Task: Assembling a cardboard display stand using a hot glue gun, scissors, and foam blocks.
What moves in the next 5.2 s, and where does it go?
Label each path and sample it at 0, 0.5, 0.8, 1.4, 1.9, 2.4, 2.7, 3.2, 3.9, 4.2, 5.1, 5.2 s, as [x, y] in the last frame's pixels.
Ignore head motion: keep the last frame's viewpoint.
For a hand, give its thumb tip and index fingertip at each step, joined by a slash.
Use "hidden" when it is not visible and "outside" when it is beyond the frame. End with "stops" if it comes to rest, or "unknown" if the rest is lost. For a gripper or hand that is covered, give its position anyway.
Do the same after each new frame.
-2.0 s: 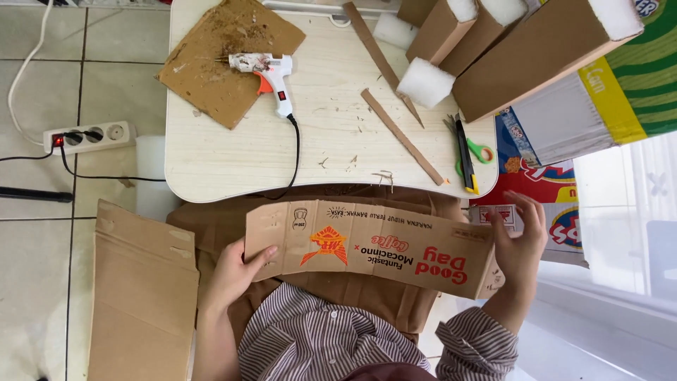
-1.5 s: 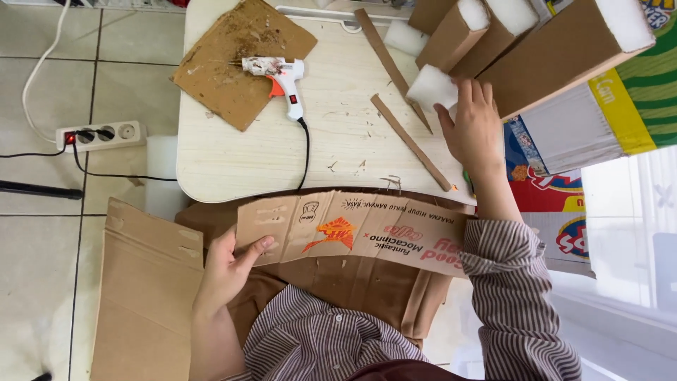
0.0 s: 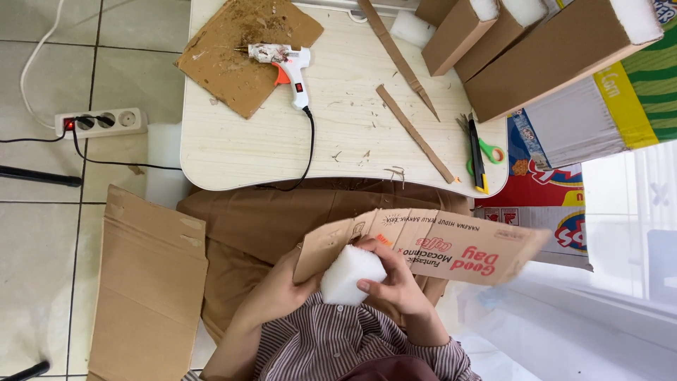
Good Day printed cardboard strip: [418, 241] [303, 178] [340, 101] [307, 93] [290, 77] [332, 94] [357, 88] [362, 93] [379, 96] [378, 99] [349, 103] [350, 102]
white foam block: [351, 276] [383, 309] [394, 230] [394, 229] [403, 230] [393, 221] [382, 224] [387, 242] [359, 245] [328, 240] [296, 207] [294, 206]
left hand: [323, 278]/[329, 248] [169, 262]/[162, 250] [288, 215]/[280, 183] [262, 228]/[279, 240] [295, 201]/[283, 197] [356, 215]/[313, 203] [370, 259]/[363, 194] [373, 287]/[362, 182] [357, 295]/[346, 187] [344, 284]/[316, 190] [335, 256]/[273, 165] [332, 250]/[269, 167]
right hand: [362, 286]/[356, 252] [403, 322]/[386, 282] [402, 227]/[402, 189] [403, 226]/[398, 204] [411, 227]/[408, 209] [404, 215]/[398, 200] [393, 220]/[388, 193] [393, 237]/[393, 205] [363, 240]/[352, 225] [326, 241]/[319, 233] [288, 201]/[294, 205] [285, 198]/[293, 202]

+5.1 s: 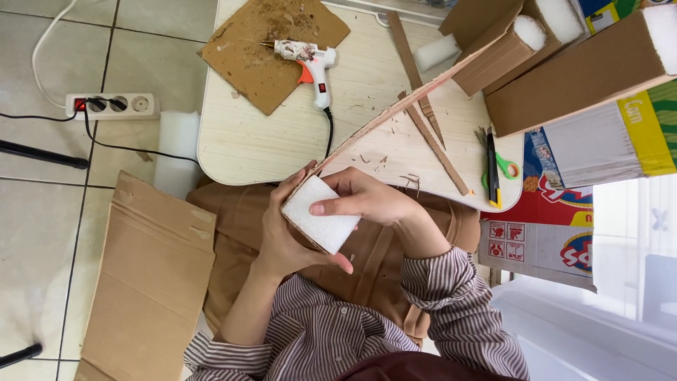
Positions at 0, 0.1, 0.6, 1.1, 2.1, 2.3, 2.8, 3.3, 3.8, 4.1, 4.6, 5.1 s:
Good Day printed cardboard strip: [386, 114] [387, 113] [387, 111] [289, 77] [437, 235] [427, 243] [421, 250] [449, 209] [460, 217] [459, 210] [472, 190] [476, 198]
white foam block: [320, 214] [319, 212] [306, 203] [178, 211] [304, 224] [310, 223] [317, 231] [316, 212] [355, 236] [348, 234] [321, 210] [334, 219]
black and yellow utility knife: [492, 167] [492, 167] [492, 167] [492, 167] [492, 167] [492, 167] [500, 163] outside [407, 225] [401, 221] [382, 230] [370, 229]
left hand: [358, 267]/[304, 171] [355, 260]/[299, 173] [345, 233]/[292, 162] [209, 232]/[196, 208] [304, 238]/[311, 210] [309, 242]/[318, 213] [324, 257]/[326, 214] [325, 237]/[321, 190] [369, 271]/[357, 202] [370, 268]/[350, 207] [329, 232]/[328, 193] [337, 241]/[339, 193]
right hand: [315, 209]/[320, 212] [313, 205]/[319, 209] [301, 192]/[303, 198] [455, 156]/[467, 150] [544, 303]/[544, 277] [569, 270]/[584, 271] [491, 168]/[505, 166] [648, 198]/[657, 174] [375, 226]/[371, 218] [378, 216]/[364, 221] [378, 248]/[387, 216] [368, 245]/[368, 225]

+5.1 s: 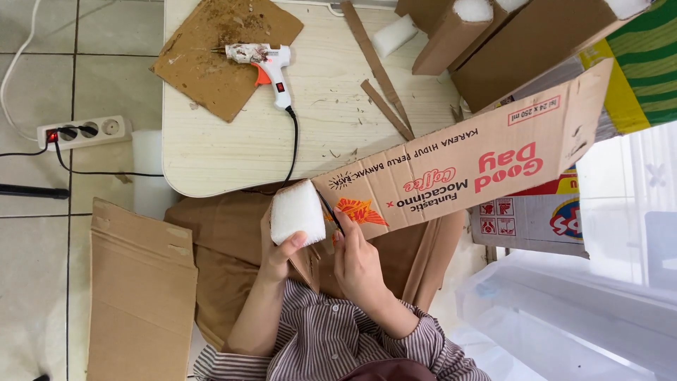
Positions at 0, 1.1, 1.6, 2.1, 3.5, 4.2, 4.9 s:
Good Day printed cardboard strip: [436, 175] [438, 176] [431, 166] [427, 164] [417, 155] [441, 216] [292, 67]
white foam block: [297, 214] [300, 215] [292, 211] [290, 206] [283, 198] [261, 235] [234, 197]
black and yellow utility knife: [335, 219] [335, 215] [331, 219] [333, 223] [341, 251] [451, 263] [389, 155]
left hand: [303, 235]/[301, 187] [304, 240]/[301, 193] [293, 235]/[289, 190] [291, 230]/[289, 187] [288, 217]/[285, 181] [265, 265]/[270, 229] [227, 204]/[230, 184]
right hand: [339, 235]/[336, 215] [348, 258]/[346, 218] [349, 263]/[344, 225] [350, 271]/[346, 232] [354, 291]/[351, 259] [483, 253]/[476, 237] [374, 167]/[379, 174]

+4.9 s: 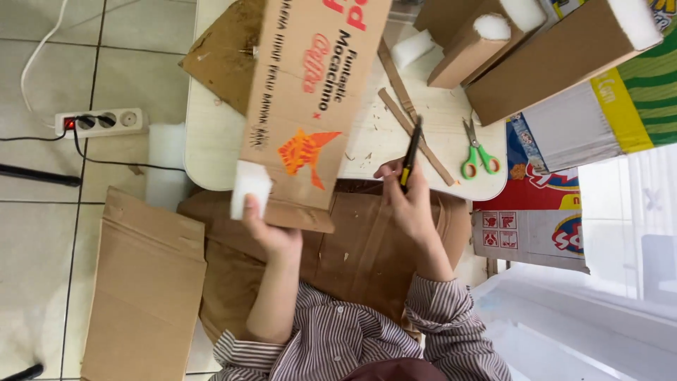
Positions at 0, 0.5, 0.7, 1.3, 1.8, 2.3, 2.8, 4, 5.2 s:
Good Day printed cardboard strip: [315, 69] [335, 68] [315, 75] [306, 79] [307, 72] [303, 65] [304, 63] [297, 61] [297, 64]
white foam block: [251, 190] [254, 164] [214, 158] [203, 141] [196, 145] [194, 136] stops
black and yellow utility knife: [410, 156] [393, 114] [388, 116] [255, 91] [212, 64] [207, 31] [205, 57] [214, 90] [234, 117]
left hand: [245, 197]/[246, 179] [252, 154]/[248, 155] [203, 153]/[214, 146] [207, 134]/[199, 132] [199, 144]/[200, 133] [194, 136]/[206, 127] [193, 138]/[207, 126] [191, 139]/[205, 126] [198, 135]/[205, 125]
right hand: [389, 169]/[394, 176] [364, 147]/[377, 148] [370, 148]/[373, 151] [277, 133]/[271, 141] [264, 153]/[247, 132] [261, 140]/[246, 119] [259, 154]/[244, 138] [268, 172]/[237, 147] [300, 202]/[270, 164]

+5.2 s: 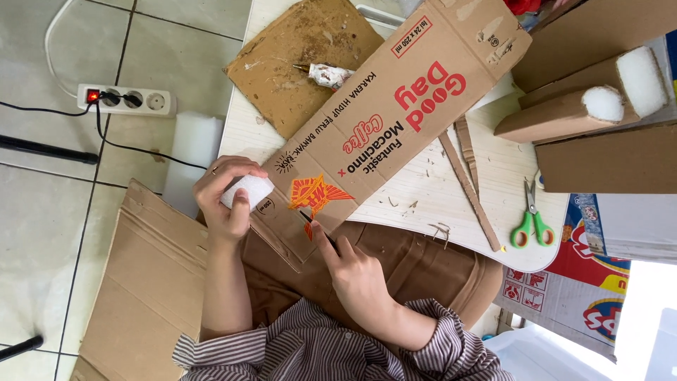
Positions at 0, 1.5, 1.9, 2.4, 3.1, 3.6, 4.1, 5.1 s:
Good Day printed cardboard strip: [373, 125] [375, 127] [373, 131] [372, 134] [371, 133] [397, 179] [382, 158] [367, 183]
white foam block: [246, 192] [247, 191] [247, 192] [246, 194] [241, 207] [236, 251] [252, 250] [216, 268]
black and yellow utility knife: [315, 228] [337, 251] [341, 258] [498, 215] [512, 252] stops
left hand: [253, 189]/[260, 175] [249, 197]/[261, 174] [247, 198]/[262, 174] [246, 196]/[262, 180] [227, 212]/[247, 193] [230, 255]/[251, 232] [244, 248]/[261, 228] [191, 302]/[185, 277]
right hand: [342, 261]/[320, 220] [370, 288]/[347, 248] [374, 295]/[351, 252] [495, 217]/[499, 206] [371, 182]/[409, 160] [363, 223]/[374, 215] [328, 270]/[341, 247] [323, 304]/[321, 297]

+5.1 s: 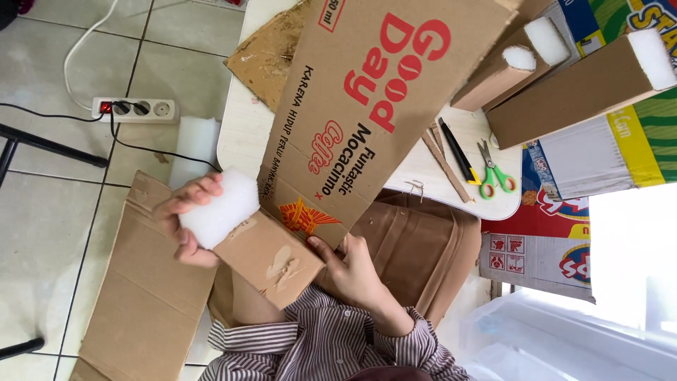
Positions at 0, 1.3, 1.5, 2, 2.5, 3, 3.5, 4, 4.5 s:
Good Day printed cardboard strip: [344, 132] [462, 220] [459, 209] [420, 178] [396, 134] [405, 129] [439, 128] [469, 153] [455, 164]
white foam block: [219, 207] [305, 242] [313, 239] [321, 199] [319, 187] [332, 188] [357, 204] [367, 219] [357, 226]
left hand: [196, 239]/[192, 210] [308, 247]/[328, 223] [318, 244]/[333, 219] [320, 204]/[330, 187] [313, 185]/[320, 168] [331, 183]/[336, 170] [391, 224]/[363, 184] [389, 240]/[368, 193] [378, 245]/[365, 201]
right hand: [314, 245]/[312, 242] [368, 260]/[366, 254] [370, 260]/[370, 252] [369, 246]/[363, 248] [354, 272]/[392, 203] [367, 232]/[405, 184] [407, 229]/[438, 193] [380, 218]/[377, 215] [370, 226]/[366, 219]

